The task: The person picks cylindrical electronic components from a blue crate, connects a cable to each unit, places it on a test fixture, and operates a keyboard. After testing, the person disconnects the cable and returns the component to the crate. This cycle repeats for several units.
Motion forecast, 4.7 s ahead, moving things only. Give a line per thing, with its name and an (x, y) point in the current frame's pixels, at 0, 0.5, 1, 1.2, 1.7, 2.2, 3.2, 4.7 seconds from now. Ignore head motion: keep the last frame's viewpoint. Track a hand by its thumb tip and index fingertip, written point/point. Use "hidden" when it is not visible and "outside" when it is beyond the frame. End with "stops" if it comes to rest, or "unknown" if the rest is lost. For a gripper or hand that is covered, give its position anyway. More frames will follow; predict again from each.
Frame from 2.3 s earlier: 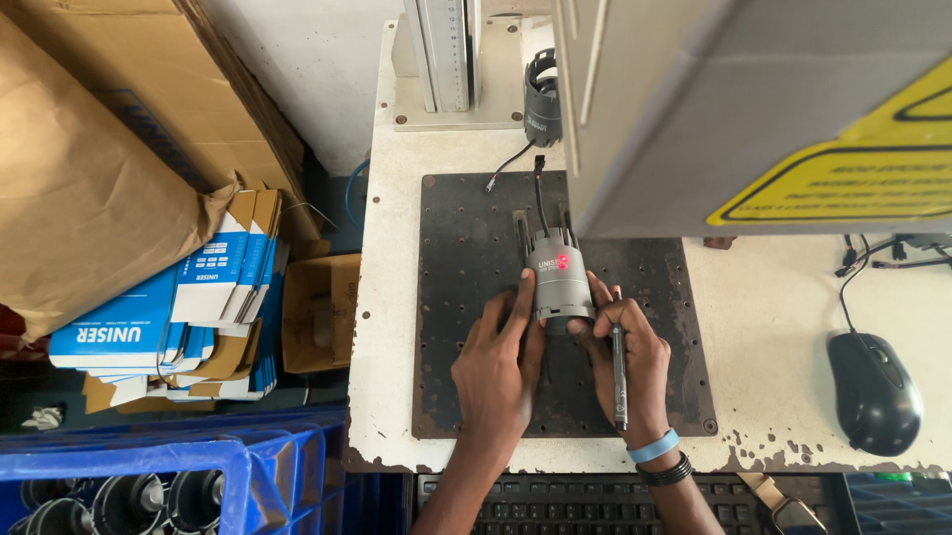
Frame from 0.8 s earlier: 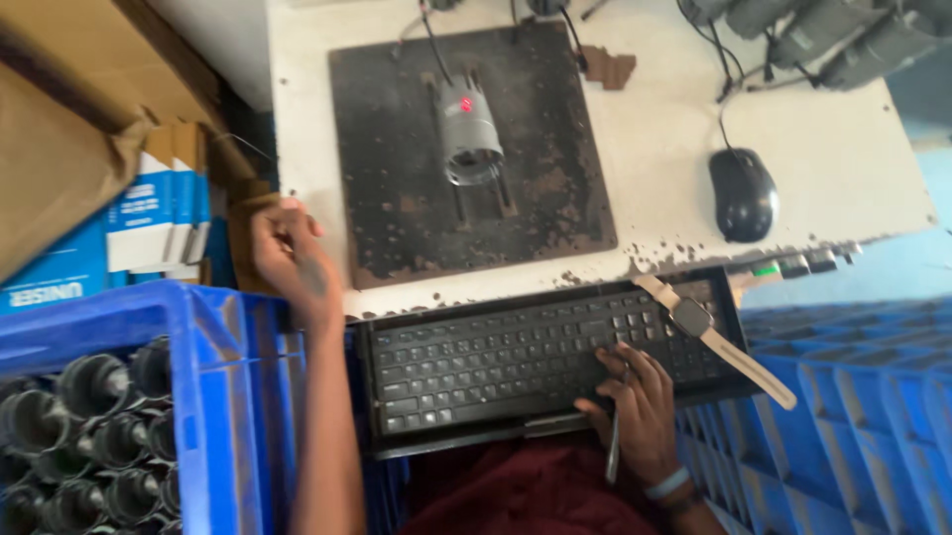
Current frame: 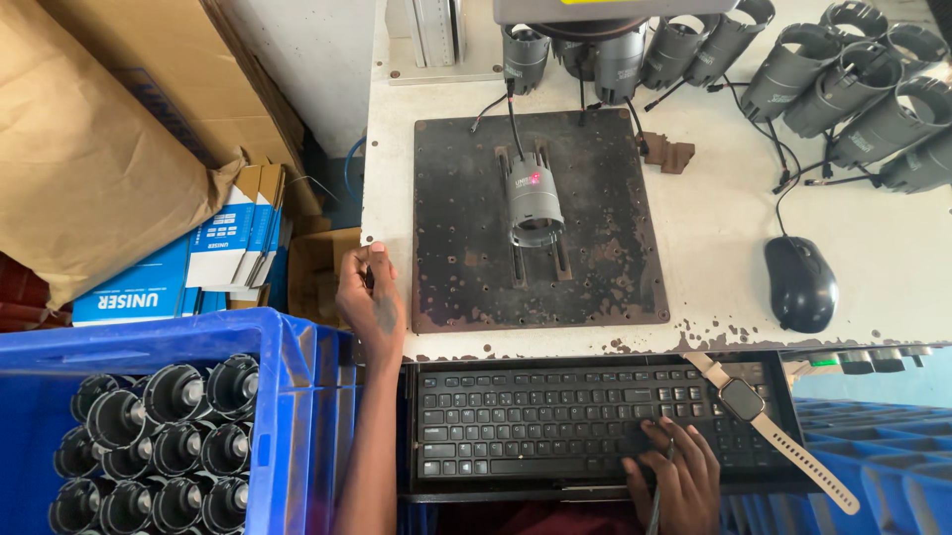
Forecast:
black pen: (659, 498) (658, 496) (661, 495) (661, 494) (662, 492) (662, 492) (664, 472) (570, 239)
left hand: (378, 245)/(389, 262) (379, 246)/(388, 262) (389, 246)/(379, 256) (394, 252)/(384, 266) (401, 255)/(389, 271) (401, 254)/(389, 271) (397, 250)/(388, 277) (403, 251)/(390, 282)
right hand: (628, 459)/(645, 461) (629, 457)/(645, 458) (631, 456)/(647, 458) (632, 455)/(649, 458) (636, 454)/(648, 458) (635, 454)/(646, 458) (639, 449)/(649, 451) (512, 228)/(578, 201)

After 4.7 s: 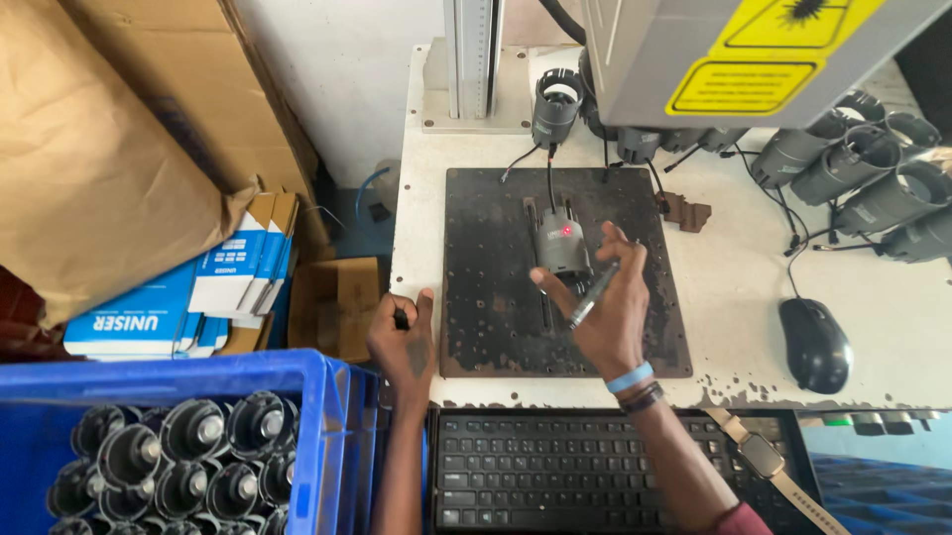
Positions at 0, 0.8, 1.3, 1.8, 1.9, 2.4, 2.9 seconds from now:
grey cylindrical lamp housing with cable: (561, 245) (578, 292) (658, 439) (724, 481) (732, 484) (739, 459) (728, 453)
black pen: (598, 291) (618, 390) outside outside outside outside outside
left hand: (428, 293)/(414, 323) (484, 318)/(464, 289) (627, 468)/(561, 338) (710, 520)/(647, 353) (740, 534)/(654, 365) (773, 522)/(680, 361) (731, 491)/(639, 352)
right hand: (541, 278)/(606, 255) (552, 323)/(627, 305) (593, 463)/(704, 403) outside/(741, 428) outside/(746, 428) outside/(749, 422) (738, 494)/(754, 411)

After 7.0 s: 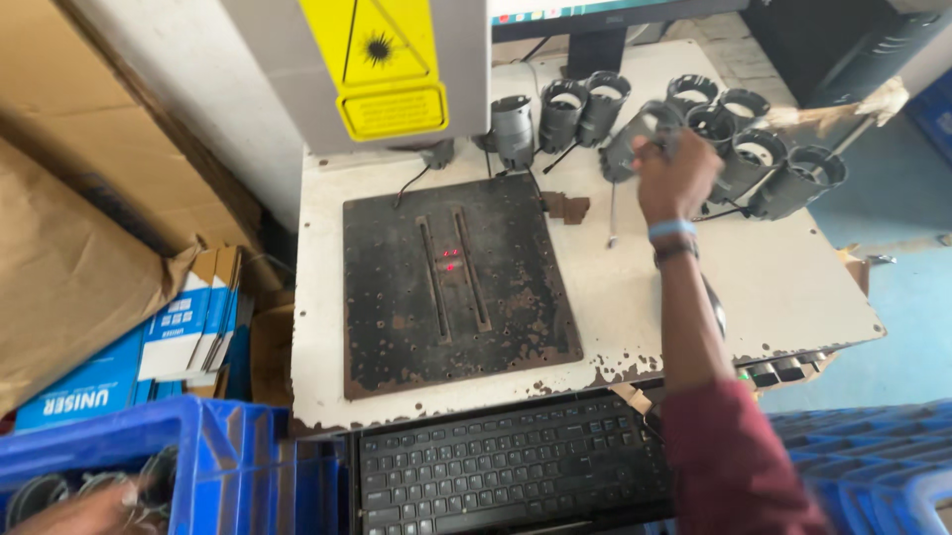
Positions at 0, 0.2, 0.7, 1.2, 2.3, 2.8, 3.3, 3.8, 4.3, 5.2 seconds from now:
grey cylindrical lamp housing with cable: (640, 141) (631, 196) (525, 338) (490, 483) (505, 526) (503, 529) stops
black pen: (669, 149) (679, 285) (653, 375) (612, 519) outside outside outside outside outside outside
left hand: (197, 461)/(198, 411) (472, 402)/(462, 325) (531, 354)/(545, 286) (460, 441)/(495, 426) (467, 491)/(510, 447) (466, 491)/(512, 449) (460, 493)/(513, 452) (456, 500)/(511, 458) stops
right hand: (647, 145)/(657, 141) (680, 232)/(678, 241) (812, 404)/(696, 429) (586, 509)/(587, 483) outside outside outside outside outside outside

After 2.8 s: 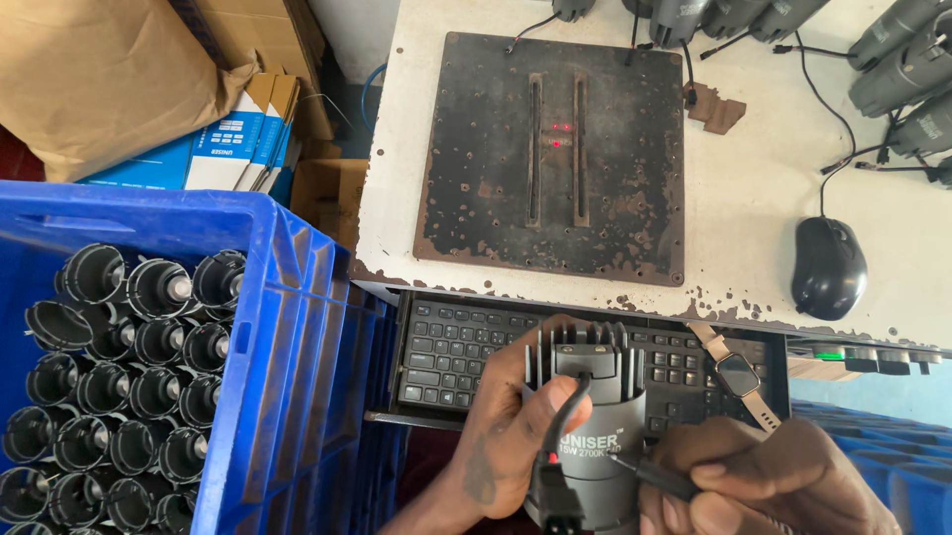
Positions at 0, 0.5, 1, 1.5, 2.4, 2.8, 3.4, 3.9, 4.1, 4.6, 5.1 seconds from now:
left hand: (569, 380)/(604, 353) (563, 379)/(605, 356) (562, 385)/(603, 362) (563, 383)/(603, 362) (567, 385)/(604, 366) (570, 391)/(606, 370) (569, 391)/(602, 387) (567, 391)/(604, 385) (568, 390)/(605, 382) stops
right hand: (717, 493)/(720, 482) (714, 491)/(716, 480) (710, 495)/(717, 480) (713, 490)/(719, 481) (712, 498)/(717, 479) (714, 502)/(719, 483) (717, 506)/(724, 484) (718, 502)/(724, 476) (719, 508)/(722, 477) (721, 509)/(723, 479) (743, 506)/(732, 486)

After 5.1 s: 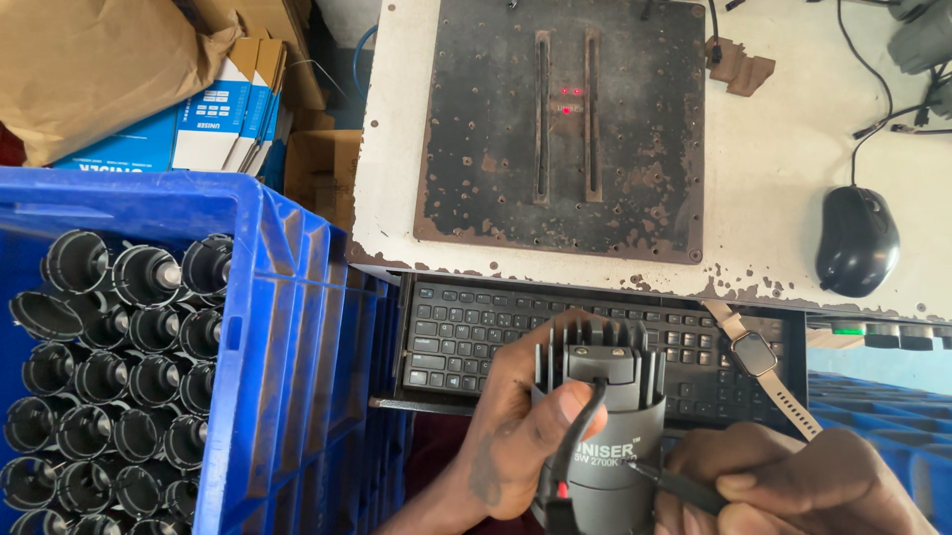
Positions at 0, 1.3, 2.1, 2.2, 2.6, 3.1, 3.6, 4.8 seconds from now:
grey cylindrical lamp housing with cable: (601, 427) (599, 425) (597, 424) (596, 424) (595, 423) (579, 388) (587, 198) (569, 99)
black pen: (714, 501) (714, 501) (713, 501) (713, 501) (713, 500) (745, 418) (648, 237) (616, 178)
left hand: (584, 388)/(622, 365) (581, 391)/(619, 379) (581, 392)/(615, 383) (582, 392)/(617, 381) (580, 390)/(620, 376) (551, 333)/(596, 342) (556, 202)/(573, 187) (543, 150)/(539, 83)
right hand: (766, 498)/(755, 477) (750, 500)/(748, 472) (755, 505)/(749, 476) (757, 504)/(751, 476) (760, 506)/(755, 477) (708, 397)/(684, 357) (582, 252)/(633, 206) (574, 153)/(609, 151)

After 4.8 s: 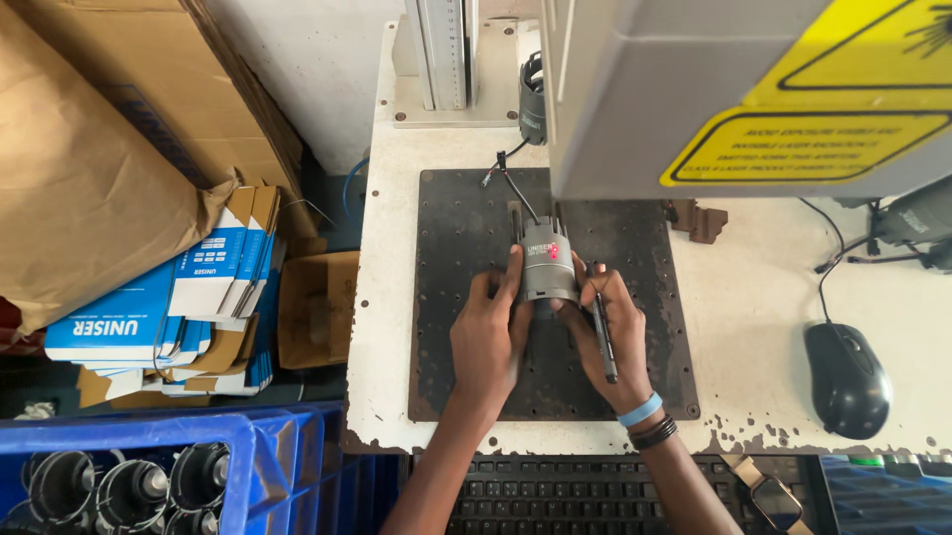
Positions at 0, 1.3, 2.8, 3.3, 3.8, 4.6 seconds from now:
black pen: (601, 327) (603, 331) (729, 479) outside outside outside
left hand: (527, 303)/(516, 248) (532, 312)/(521, 254) (488, 343)/(442, 300) (369, 333)/(388, 340) (383, 337)/(402, 345) (383, 344)/(398, 351)
right hand: (557, 303)/(590, 303) (558, 310)/(589, 308) (666, 417)/(695, 432) outside outside outside

